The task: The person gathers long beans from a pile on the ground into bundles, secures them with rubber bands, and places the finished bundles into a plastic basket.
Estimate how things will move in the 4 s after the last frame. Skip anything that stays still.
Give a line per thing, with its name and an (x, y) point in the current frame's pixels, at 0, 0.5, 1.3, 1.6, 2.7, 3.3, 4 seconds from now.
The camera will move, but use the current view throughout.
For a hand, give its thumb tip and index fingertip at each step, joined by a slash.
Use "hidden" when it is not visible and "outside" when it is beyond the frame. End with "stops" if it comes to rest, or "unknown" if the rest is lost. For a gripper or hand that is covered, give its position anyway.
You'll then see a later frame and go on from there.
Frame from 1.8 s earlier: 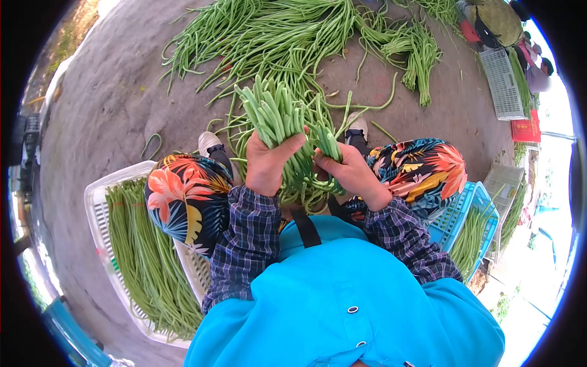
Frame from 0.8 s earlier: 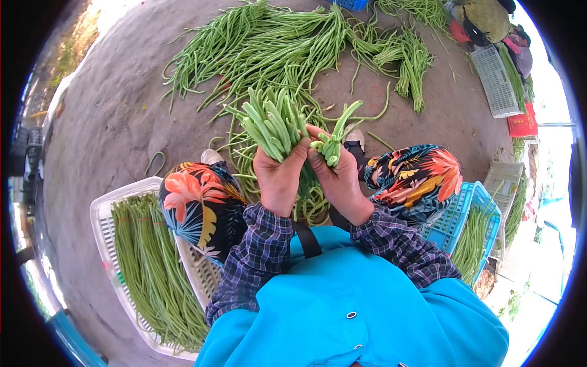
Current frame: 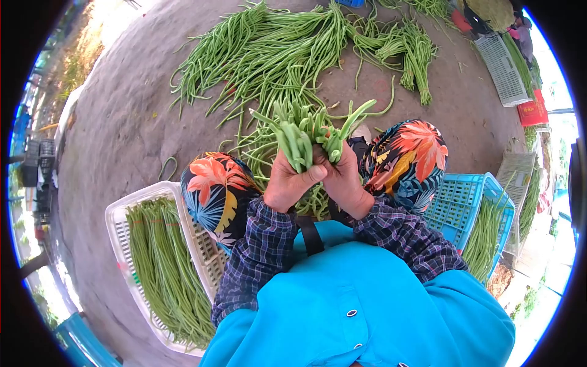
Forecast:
large bundle of long beans: (297, 147) (306, 165) (305, 174) (287, 170) (273, 154) (117, 128) (170, 132)
handful of loose long beans: hidden hidden hidden hidden (327, 135) (327, 135) (295, 125)
left hand: (319, 165)/(313, 136) (337, 216)/(334, 158) (327, 191)/(326, 166) (308, 175)/(301, 149) (292, 164)/(284, 142) (69, 133)/(73, 122) (102, 118)/(105, 114)
right hand: (309, 157)/(313, 126) (314, 196)/(315, 140) (317, 140)/(317, 125) (351, 127)/(338, 124) (295, 161)/(290, 137) (332, 158)/(343, 150) (311, 172)/(315, 150)

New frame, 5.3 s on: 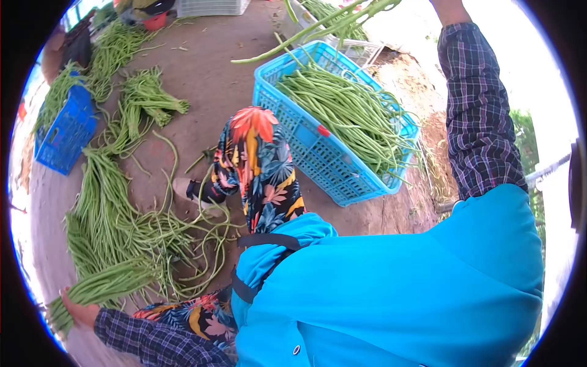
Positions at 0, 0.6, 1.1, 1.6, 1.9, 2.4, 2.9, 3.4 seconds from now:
large bundle of long beans: (103, 284) (112, 292) (112, 300) (129, 356) outside (159, 364) outside outside
handful of loose long beans: (344, 18) (369, 131) (356, 121) hidden hidden hidden hidden hidden
handful of loose long beans: (197, 252) (197, 252) (197, 252) (197, 252) (197, 252) (197, 252) (194, 252) (179, 255)
left hand: (63, 291)/(64, 288) (64, 289)/(68, 288) (79, 311)/(66, 306) outside outside outside outside outside
right hand: outside (376, 168)/(381, 158) (361, 169)/(356, 178) (346, 173)/(350, 180) (291, 117)/(300, 112) (212, 226)/(196, 211) (209, 231)/(188, 225) (203, 246)/(195, 245)

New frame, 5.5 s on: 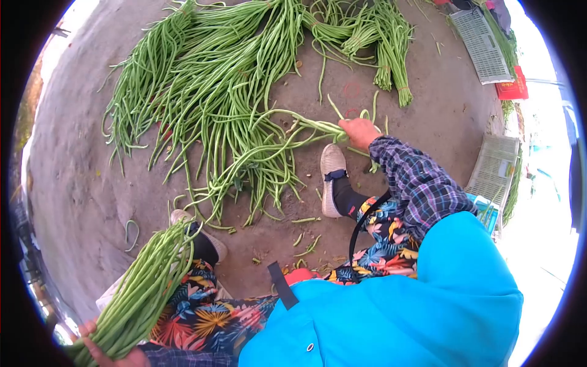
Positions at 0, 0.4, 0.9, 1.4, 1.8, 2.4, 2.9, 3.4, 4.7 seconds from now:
large bundle of long beans: (142, 292) (135, 316) (156, 268) (152, 300) (142, 322) (131, 357) (132, 334) (128, 307) (144, 309)
handful of loose long beans: (321, 130) (468, 168) (530, 273) (470, 225) hidden hidden hidden hidden hidden
left hand: (87, 342)/(80, 327) (91, 334)/(80, 316) (93, 280)/(77, 256) (97, 308)/(92, 300) (103, 332)/(94, 328) outside outside (104, 361)/(93, 354) (106, 363)/(99, 355)
right hand: (350, 135)/(347, 127) (464, 167)/(459, 147) (535, 259)/(531, 259) (451, 197)/(447, 194) (451, 194)/(450, 187) (476, 150)/(473, 142) (218, 177)/(213, 178) (187, 188)/(189, 184) (255, 167)/(251, 164)

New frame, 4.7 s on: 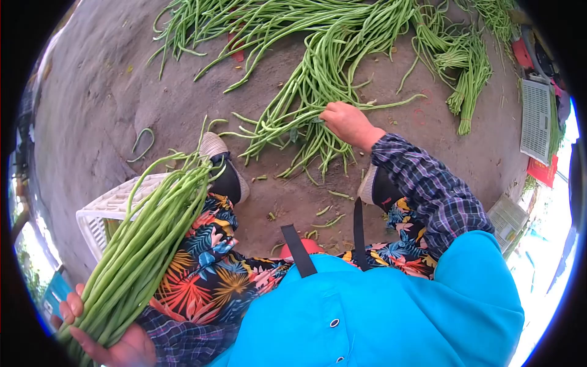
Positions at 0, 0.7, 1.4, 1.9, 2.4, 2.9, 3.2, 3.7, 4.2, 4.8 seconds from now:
large bundle of long beans: (142, 252) (123, 294) (140, 286) (167, 274) (141, 325) (145, 302) (114, 351) outside outside outside
leafy bean stem scraps: (298, 131) (328, 134) (513, 218) hidden hidden hidden hidden hidden hidden hidden
left hand: (72, 327)/(61, 312) (82, 324)/(64, 309) (83, 312)/(67, 286) (107, 293)/(74, 287) (98, 342)/(79, 325) (82, 339)/(58, 308) outside/(81, 305) outside/(432, 331) outside/(483, 304) (408, 354)/(439, 276)
right hand: (328, 124)/(326, 119) (339, 141)/(338, 145) (521, 215)/(519, 212) (497, 299)/(502, 296) (515, 247)/(513, 243) (480, 144)/(480, 141) (449, 110)/(438, 78) unknown

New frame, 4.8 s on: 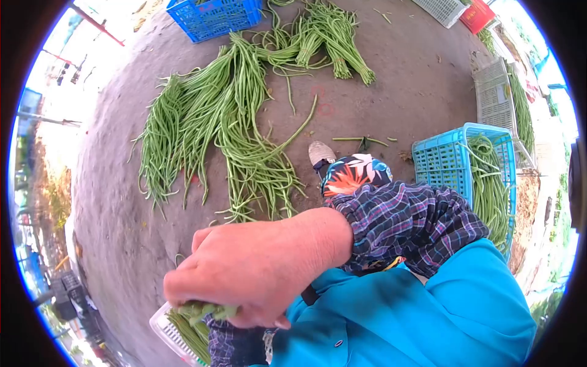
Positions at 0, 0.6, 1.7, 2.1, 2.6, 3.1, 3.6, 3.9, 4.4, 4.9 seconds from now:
large bundle of long beans: (206, 312) (251, 218) (217, 185) (203, 200) (188, 212) (177, 251) (180, 271) (184, 262) (208, 215) (239, 253)
red rubber band: (322, 95) (322, 95) (322, 95) (320, 95) (275, 80) (182, 224) (174, 254) (183, 218) (238, 231) (271, 255)
left hand: (277, 285)/(267, 220) (269, 245)/(251, 211) (216, 203)/(202, 177) (200, 218)/(187, 184) (188, 216)/(173, 186) (186, 272)/(183, 208) (201, 289)/(186, 248) (212, 284)/(193, 245) (204, 212)/(214, 187) (193, 233)/(184, 205)
right hand: (235, 310)/(199, 301) (273, 137)/(255, 126) (322, 88)/(324, 87) (325, 92)/(328, 91) (278, 75)/(279, 77) (181, 227)/(178, 221) (165, 251)/(131, 260) (185, 268)/(157, 197) (203, 253)/(177, 209) (251, 258)/(206, 239)

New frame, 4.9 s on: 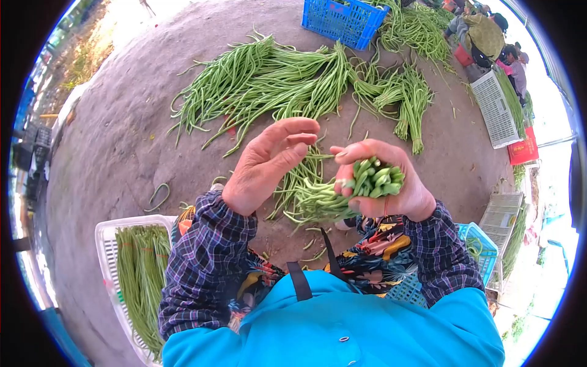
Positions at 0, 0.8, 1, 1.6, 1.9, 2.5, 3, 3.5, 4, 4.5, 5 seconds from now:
large bundle of long beans: (360, 185) (334, 190) (348, 174) (373, 146) (352, 160) (342, 146) (329, 177) (326, 181) (302, 158) (317, 132) (318, 134)
red rubber band: (383, 202) (340, 170) (317, 193) (314, 124) (309, 130) (349, 182) (318, 202) (367, 169) (357, 171) (378, 96) (319, 156)
left hand: (304, 149)/(311, 123) (328, 164)/(322, 176) (275, 202)/(264, 210) (224, 107)/(255, 81) (300, 95)/(267, 57) (363, 194)/(350, 138) (338, 212)/(350, 162) (342, 202)/(346, 179) (313, 153)/(315, 138) (353, 156)/(337, 118) (331, 159)/(310, 114)
right hand: (359, 198)/(342, 156) (332, 202)/(321, 175) (338, 191)/(329, 161) (369, 144)/(377, 108) (348, 171)/(350, 119) (333, 184)/(325, 124) (343, 160)/(329, 159) (408, 151)/(408, 164) (398, 198)/(375, 214) (363, 105)/(372, 54) (293, 183)/(310, 93)

